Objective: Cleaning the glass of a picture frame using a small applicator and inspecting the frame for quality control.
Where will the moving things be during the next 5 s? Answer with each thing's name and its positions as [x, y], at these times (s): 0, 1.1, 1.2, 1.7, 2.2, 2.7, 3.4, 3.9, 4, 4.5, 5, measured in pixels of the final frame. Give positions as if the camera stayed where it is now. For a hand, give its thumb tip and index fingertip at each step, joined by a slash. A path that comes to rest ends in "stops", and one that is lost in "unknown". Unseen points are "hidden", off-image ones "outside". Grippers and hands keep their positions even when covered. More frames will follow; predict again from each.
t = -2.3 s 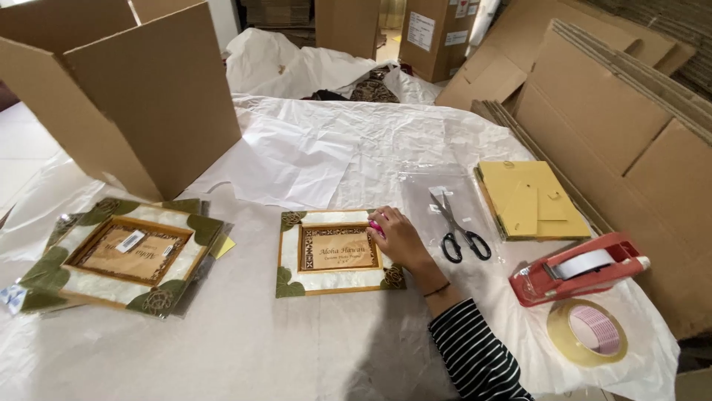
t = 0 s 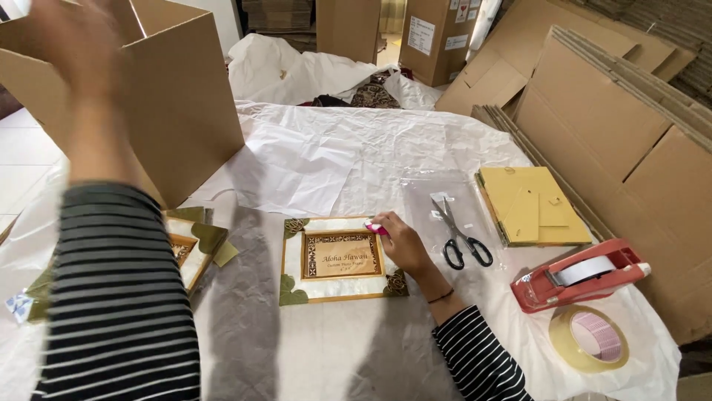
small pink applicator with white wipe: [376, 228] [313, 255] [314, 259] [313, 244] [308, 265] [305, 262] [313, 252] [350, 249] [355, 247] [323, 256] [325, 281]
left hand: [183, 30]/[174, 32] [299, 224]/[298, 218] [299, 224]/[298, 217] [297, 224]/[297, 218] [297, 224]/[298, 217] [298, 223]/[298, 218] [313, 231]/[309, 224] stops
right hand: [381, 233]/[370, 226] [314, 287]/[312, 259] [317, 285]/[316, 262] [305, 287]/[312, 244] [301, 303]/[308, 276] [296, 308]/[302, 268] [307, 290]/[313, 251] [348, 263]/[350, 250] [356, 259]/[356, 251] [321, 283]/[317, 256] [324, 286]/[316, 283]

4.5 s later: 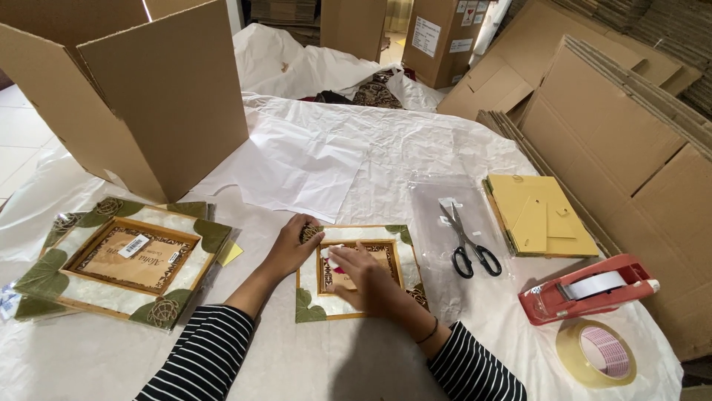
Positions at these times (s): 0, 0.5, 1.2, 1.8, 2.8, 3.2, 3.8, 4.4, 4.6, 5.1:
small pink applicator with white wipe: [335, 261] [337, 287] [350, 254] [356, 274] [369, 255] [365, 278] [368, 261] [380, 261] [375, 260] [383, 284]
right hand: [331, 288]/[328, 260] [335, 292]/[327, 288] [358, 260]/[351, 257] [354, 281]/[354, 280] [361, 260]/[361, 256] [359, 289]/[357, 285] [362, 263]/[365, 263] [378, 259]/[379, 258] [374, 252]/[374, 249] [381, 273]/[384, 274]

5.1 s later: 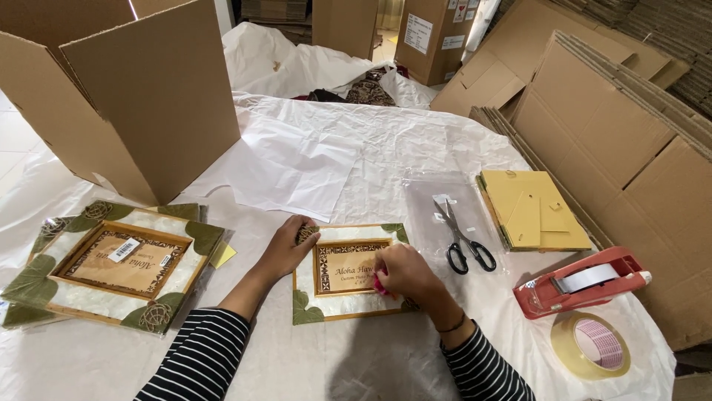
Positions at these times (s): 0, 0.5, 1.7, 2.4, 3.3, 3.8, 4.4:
small pink applicator with white wipe: [379, 283] [376, 273] [373, 285] [357, 276] [363, 259] [351, 283] [349, 278]
left hand: [317, 233]/[313, 226] [317, 233]/[313, 224] [309, 228]/[303, 220] [268, 227]/[269, 213] [283, 229]/[284, 221] [276, 219]/[280, 211] [277, 225]/[262, 206]
right hand: [377, 272]/[380, 272] [375, 267]/[374, 264] [364, 282]/[365, 278] [351, 272]/[351, 271] [357, 259]/[357, 257] [348, 290]/[345, 288] [345, 279]/[341, 280]

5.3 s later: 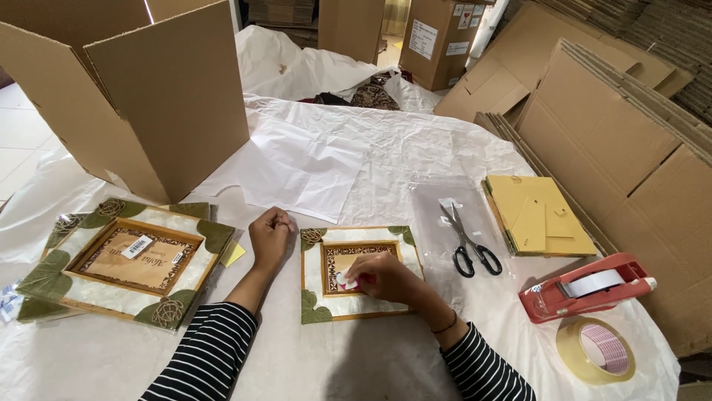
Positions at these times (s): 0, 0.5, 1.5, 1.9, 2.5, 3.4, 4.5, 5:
small pink applicator with white wipe: [353, 281] [332, 255] [337, 264] [338, 255] [346, 271] [356, 252] [358, 253] [365, 267]
left hand: [285, 230]/[292, 226] [281, 218]/[293, 207] [281, 224]/[287, 210] [283, 229]/[296, 219] [286, 224]/[290, 207] [289, 224]/[292, 210] [289, 228]/[281, 240] [292, 226]/[290, 227]
right hand: [357, 281]/[350, 283] [339, 264]/[331, 258] [338, 274]/[332, 274] [341, 264]/[330, 255] [349, 275]/[339, 276] [359, 258]/[352, 259] [362, 258]/[352, 258] [363, 270]/[355, 270]

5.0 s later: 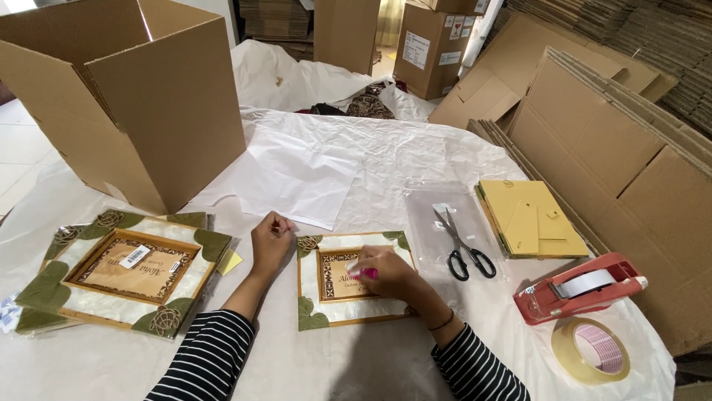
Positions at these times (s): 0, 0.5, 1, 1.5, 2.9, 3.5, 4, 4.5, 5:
small pink applicator with white wipe: [362, 272] [347, 262] [362, 269] [376, 263] [378, 260] [352, 288] [366, 287] [375, 258] [334, 264]
left hand: [289, 234]/[287, 234] [290, 244]/[298, 242] [292, 235]/[302, 232] [311, 236]/[310, 236] [318, 238]/[313, 237] stops
right hand: [359, 275]/[352, 275] [347, 266]/[344, 266] [354, 273]/[352, 270] [373, 268]/[372, 262] [377, 263]/[376, 260] [347, 293]/[346, 291] [368, 294]/[364, 291] [379, 261]/[378, 261] [336, 270]/[330, 266]

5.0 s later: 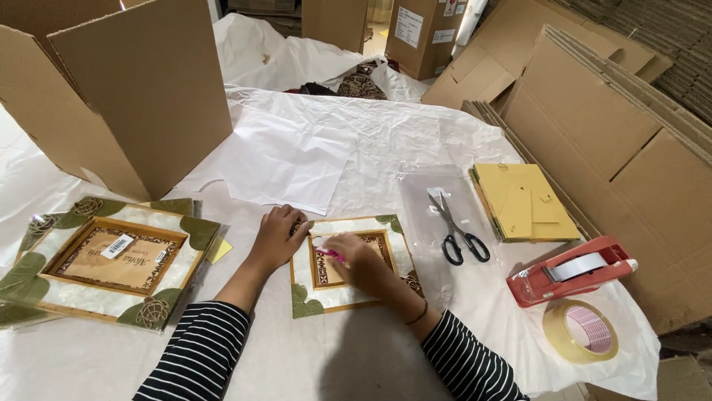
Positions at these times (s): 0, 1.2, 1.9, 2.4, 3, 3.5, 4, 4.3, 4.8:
small pink applicator with white wipe: [327, 251] [373, 260] [321, 243] [336, 277] [378, 260] [366, 236] [323, 258] [334, 277] [376, 261]
right hand: [329, 257]/[323, 253] [382, 263]/[378, 268] [331, 261]/[321, 252] [336, 280]/[326, 284] [380, 264]/[380, 268] [374, 238]/[369, 245] [327, 268]/[318, 258] [333, 279]/[329, 285] [379, 267]/[378, 269]

